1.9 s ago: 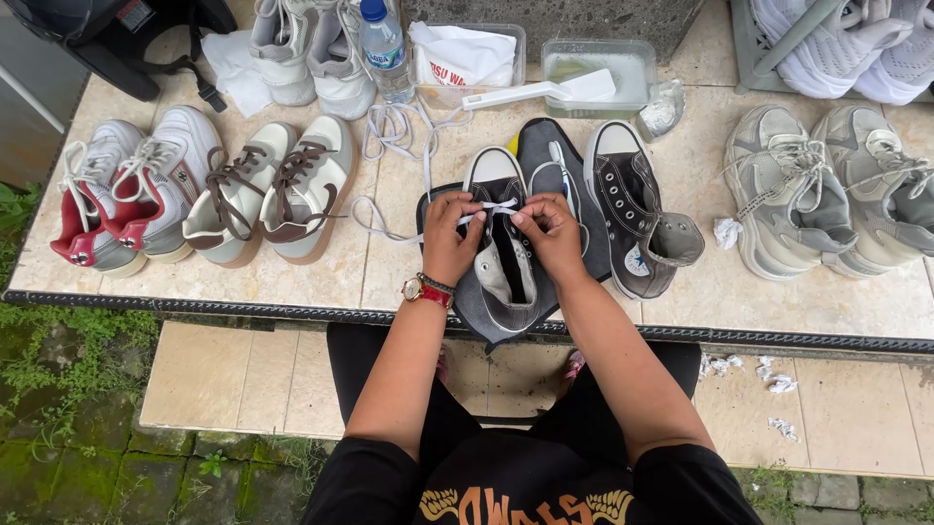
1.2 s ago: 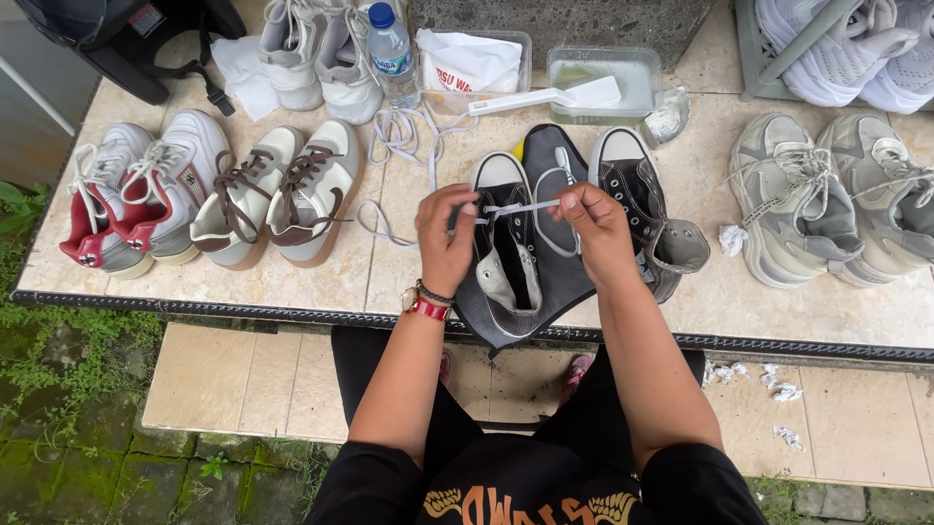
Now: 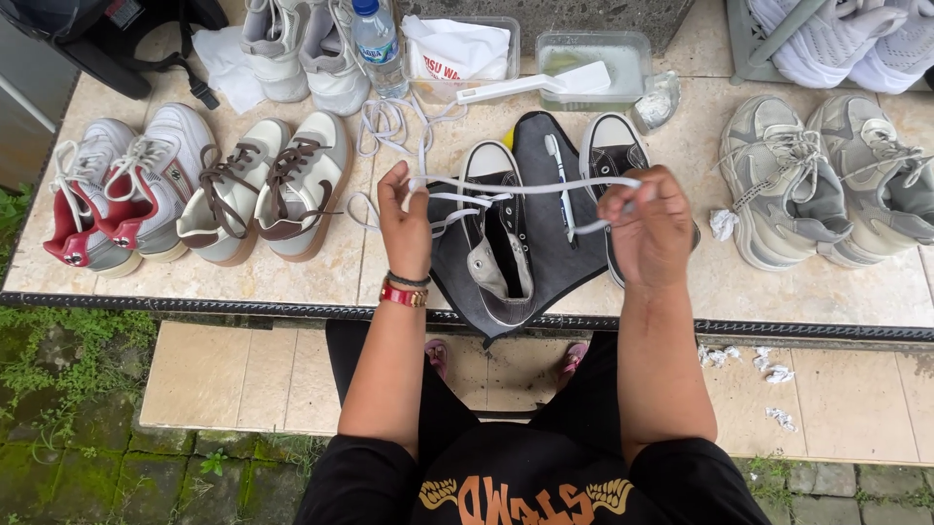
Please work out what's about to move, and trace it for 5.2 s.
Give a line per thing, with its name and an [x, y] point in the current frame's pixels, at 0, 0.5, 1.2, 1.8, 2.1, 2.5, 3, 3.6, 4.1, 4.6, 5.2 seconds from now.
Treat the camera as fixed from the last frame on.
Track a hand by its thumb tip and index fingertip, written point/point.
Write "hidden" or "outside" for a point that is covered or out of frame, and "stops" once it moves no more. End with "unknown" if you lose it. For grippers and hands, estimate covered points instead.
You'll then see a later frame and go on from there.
white shoelace: [518, 188] [520, 211] [510, 190] [495, 180] [503, 200] [508, 198] [510, 197] [510, 197] [506, 193] [508, 194] [516, 202]
left hand: [420, 193]/[404, 167] [500, 209]/[506, 203] [498, 190]/[504, 162] [479, 183]/[488, 175] [497, 203]/[498, 197] [501, 216]/[500, 208] [506, 217]/[501, 214] [509, 217]/[504, 215] [507, 212]/[508, 209] [512, 211]/[511, 208] [514, 211]/[514, 205]
right hand: [649, 187]/[639, 194] [539, 214]/[538, 222] [521, 186]/[527, 188] [492, 214]/[513, 193] [519, 208]/[527, 187] [523, 207]/[537, 188] [523, 208]/[537, 194] [525, 207]/[538, 195] [523, 204]/[521, 194] [525, 206]/[524, 197] [526, 198]/[525, 196]

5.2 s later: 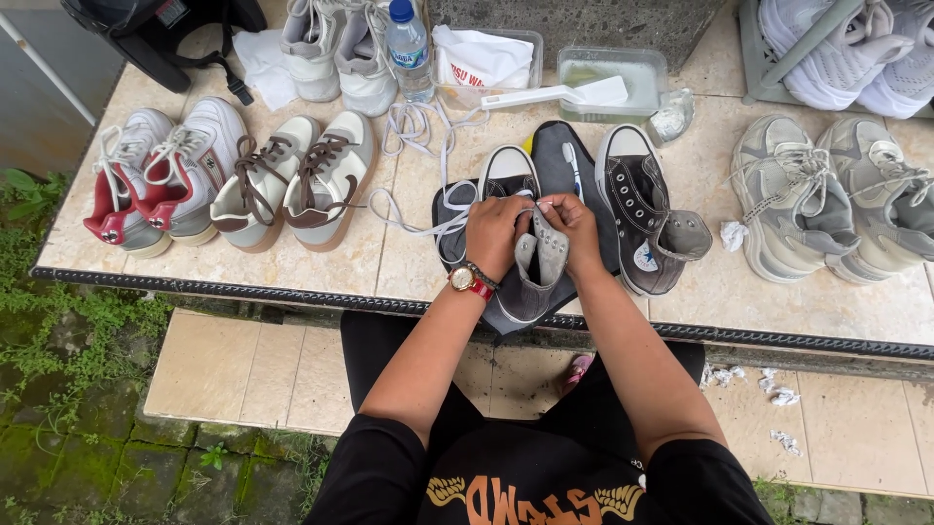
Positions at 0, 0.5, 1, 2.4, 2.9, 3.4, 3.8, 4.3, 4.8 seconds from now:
white shoelace: [531, 204] [538, 204] [537, 202] [543, 200] [541, 202] [547, 202] [574, 193] [537, 196] [540, 201]
right hand: [541, 201]/[540, 199] [552, 199]/[550, 200] [549, 199]/[547, 201] [559, 196]/[554, 197] [558, 196]/[552, 196] [582, 186]/[577, 188] [687, 175]/[681, 174] [532, 202]/[539, 181] [533, 206]/[537, 195]

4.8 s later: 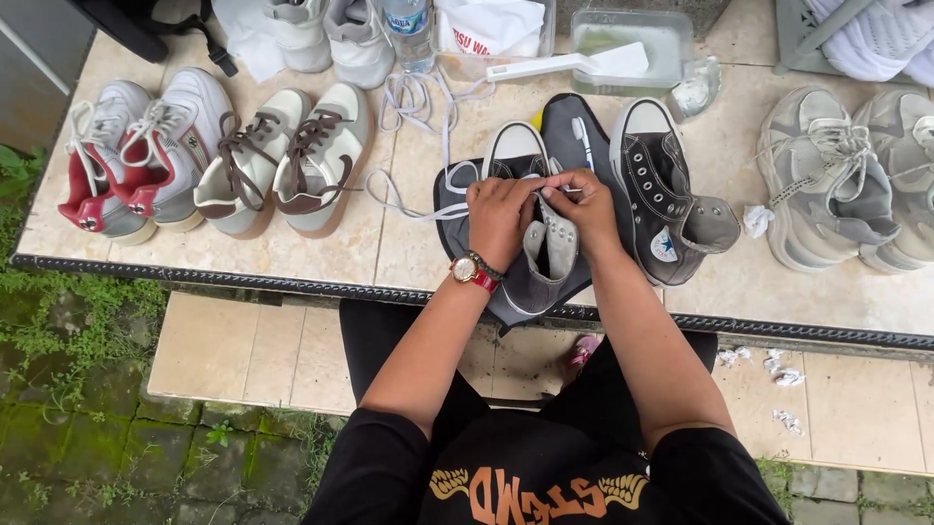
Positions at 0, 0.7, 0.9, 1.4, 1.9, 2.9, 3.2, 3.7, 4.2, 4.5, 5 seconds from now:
white shoelace: [552, 185] [557, 182] [565, 179] [558, 191] [559, 194] [561, 184] [567, 192] [560, 197] [557, 190] [551, 196] [533, 188]
left hand: [533, 194]/[543, 182] [537, 195]/[545, 181] [537, 196]/[545, 180] [537, 194]/[545, 175] [536, 192]/[543, 173] [536, 195]/[543, 178] [535, 193]/[545, 172] [538, 194]/[545, 174] [540, 198]/[539, 175] [537, 197]/[538, 178] [536, 213]/[518, 197]
right hand: [543, 190]/[548, 178] [581, 171]/[575, 172] [616, 154]/[607, 157] [547, 193]/[548, 182] [552, 194]/[553, 191] [597, 175]/[594, 180] [619, 167]/[621, 169] [547, 197]/[549, 190] [597, 185]/[593, 188] [575, 182]/[578, 185] [547, 203]/[550, 193]

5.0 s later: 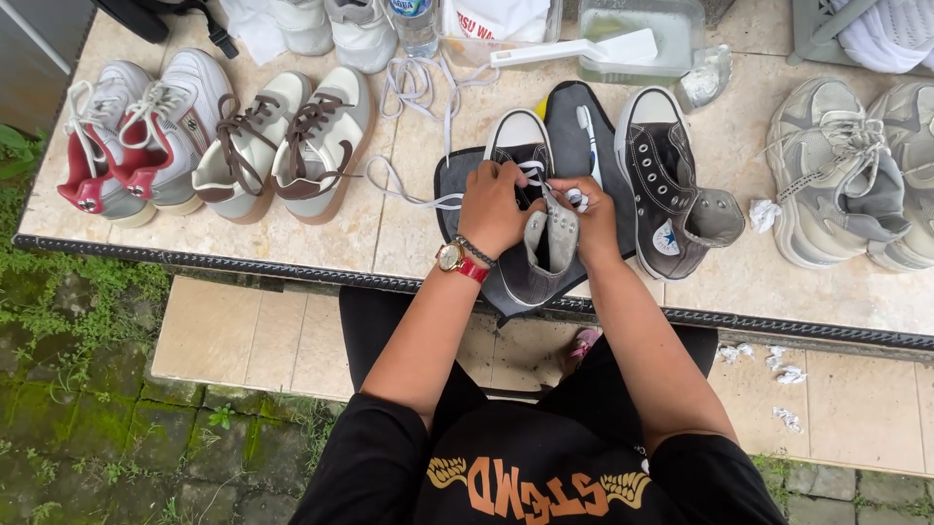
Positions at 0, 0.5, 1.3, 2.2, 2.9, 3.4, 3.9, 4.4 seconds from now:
left hand: [537, 202]/[519, 186] [519, 193]/[521, 191] [504, 193]/[505, 174] [497, 191]/[497, 181] [496, 184]/[497, 182] stops
right hand: [549, 193]/[552, 182] [555, 189]/[559, 191] [553, 190]/[558, 195] [553, 189]/[559, 189] [556, 184]/[559, 187] [548, 187]/[550, 181] [567, 178]/[563, 182] [570, 179]/[567, 185]

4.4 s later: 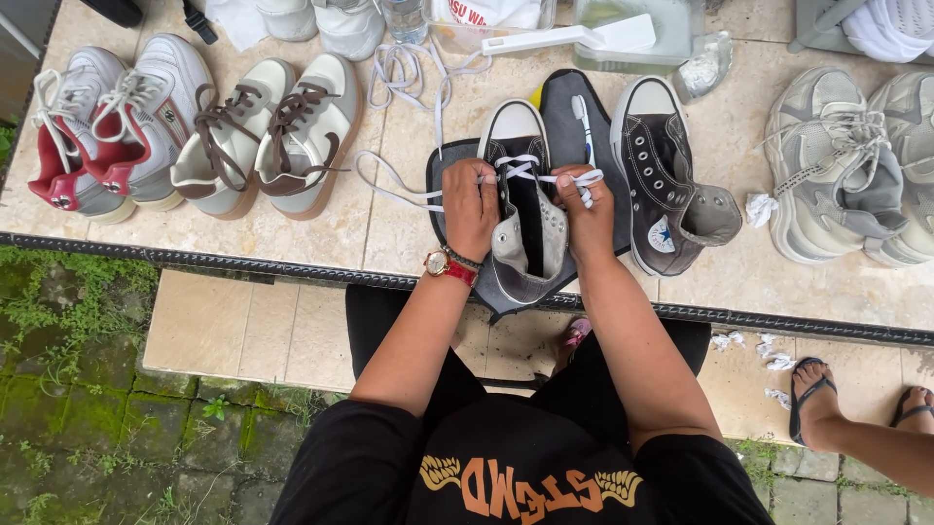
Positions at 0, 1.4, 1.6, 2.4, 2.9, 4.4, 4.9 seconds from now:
white shoelace: [521, 169] [518, 169] [517, 169] [521, 174] [517, 176] [559, 139] [527, 129]
left hand: [485, 174]/[491, 180] [502, 177]/[502, 179] [502, 177]/[503, 179] [474, 168]/[479, 164] [460, 166]/[469, 163] [552, 140]/[556, 139] [490, 99]/[507, 103]
right hand: [563, 173]/[560, 179] [529, 180]/[533, 178] [527, 181]/[531, 178] [585, 156]/[584, 157] [593, 158]/[605, 152] [548, 181]/[551, 157] [570, 165]/[557, 173]

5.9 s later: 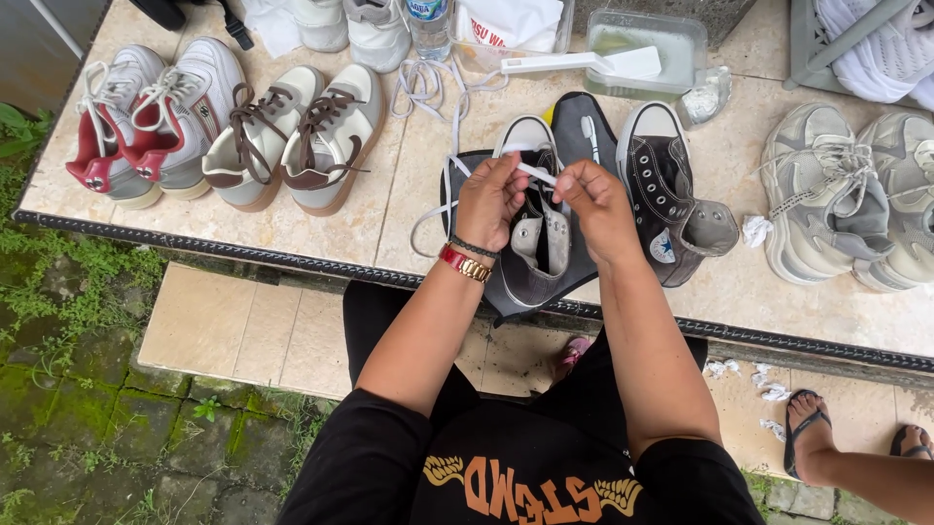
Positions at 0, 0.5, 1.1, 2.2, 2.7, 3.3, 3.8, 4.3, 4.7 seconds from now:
white shoelace: [537, 174] [532, 153] [528, 162] [553, 177] [552, 173] [533, 172] [534, 177] [527, 182] [514, 192]
left hand: [514, 154]/[513, 168] [453, 123]/[461, 136] [507, 140]/[499, 146] [555, 150]/[548, 157] [558, 158]/[554, 164] [539, 213]/[530, 210] [522, 224]/[515, 217] [514, 218]/[510, 196] [500, 216]/[507, 193]
right hand: [560, 175]/[556, 186] [615, 170]/[604, 179] [549, 166]/[555, 131] [572, 161]/[606, 110] [553, 168]/[562, 149] [545, 174]/[545, 172] [559, 179]/[554, 182] [541, 194]/[533, 184] [521, 206]/[519, 196]

